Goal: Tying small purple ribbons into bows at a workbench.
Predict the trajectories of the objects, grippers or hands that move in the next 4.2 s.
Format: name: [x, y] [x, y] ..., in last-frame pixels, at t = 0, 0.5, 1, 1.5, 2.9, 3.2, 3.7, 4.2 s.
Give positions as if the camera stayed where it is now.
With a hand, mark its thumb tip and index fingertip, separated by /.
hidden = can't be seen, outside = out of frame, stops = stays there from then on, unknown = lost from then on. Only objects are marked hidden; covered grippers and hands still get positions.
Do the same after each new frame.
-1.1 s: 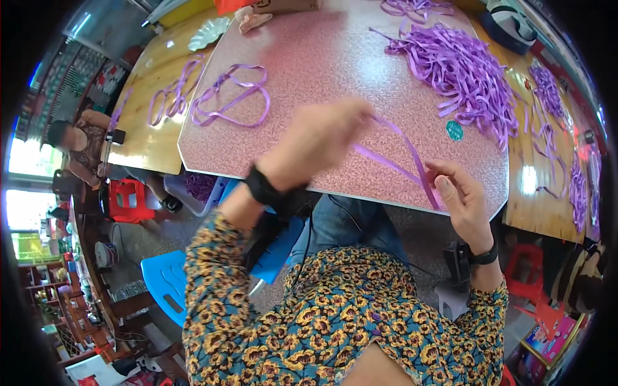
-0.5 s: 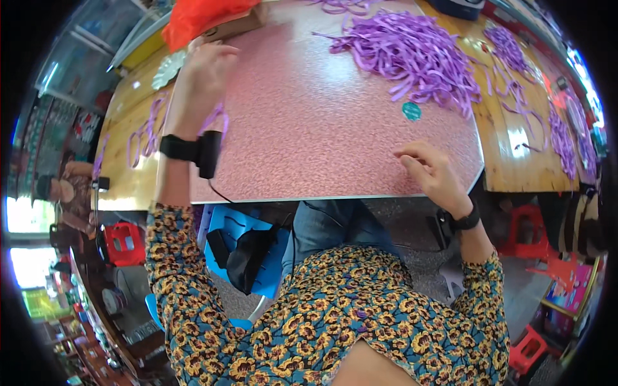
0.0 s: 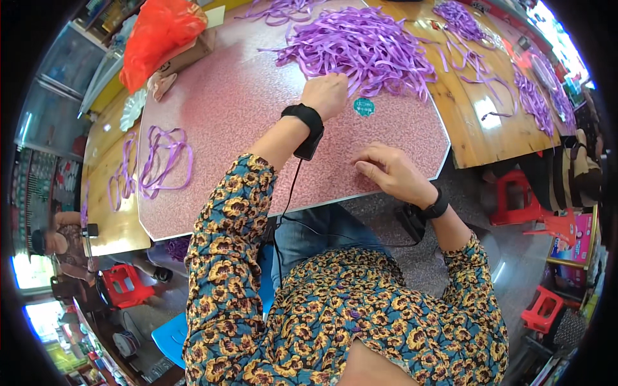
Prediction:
purple ribbon: hidden [331, 105] [325, 176] [327, 162] [337, 155] [339, 152] [337, 161] [337, 156]
left hand: [346, 91]/[336, 89] [317, 130]/[310, 126] [292, 186]/[303, 177] [296, 170]/[307, 171] [327, 174]/[320, 166] [331, 173]/[325, 166] [322, 157]/[324, 156] [330, 169]/[323, 160]
right hand: [362, 166]/[358, 162] [369, 156]/[362, 144] [336, 174]/[334, 171] [345, 161]/[342, 157] [335, 157]/[326, 152] [342, 148]/[330, 143] [340, 163]/[336, 155] [341, 156]/[339, 151]

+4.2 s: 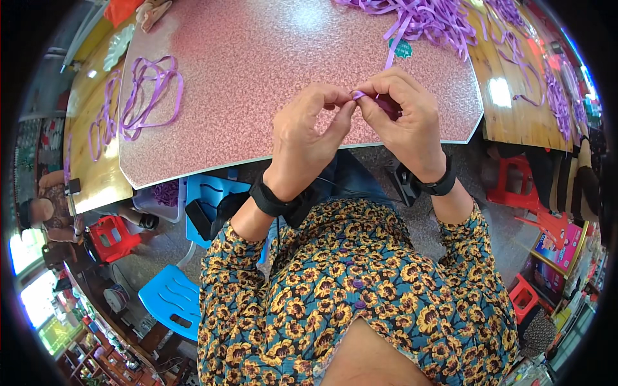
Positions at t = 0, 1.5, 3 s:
right hand: [366, 96]/[365, 89] [375, 84]/[364, 102] [364, 106]/[361, 99]

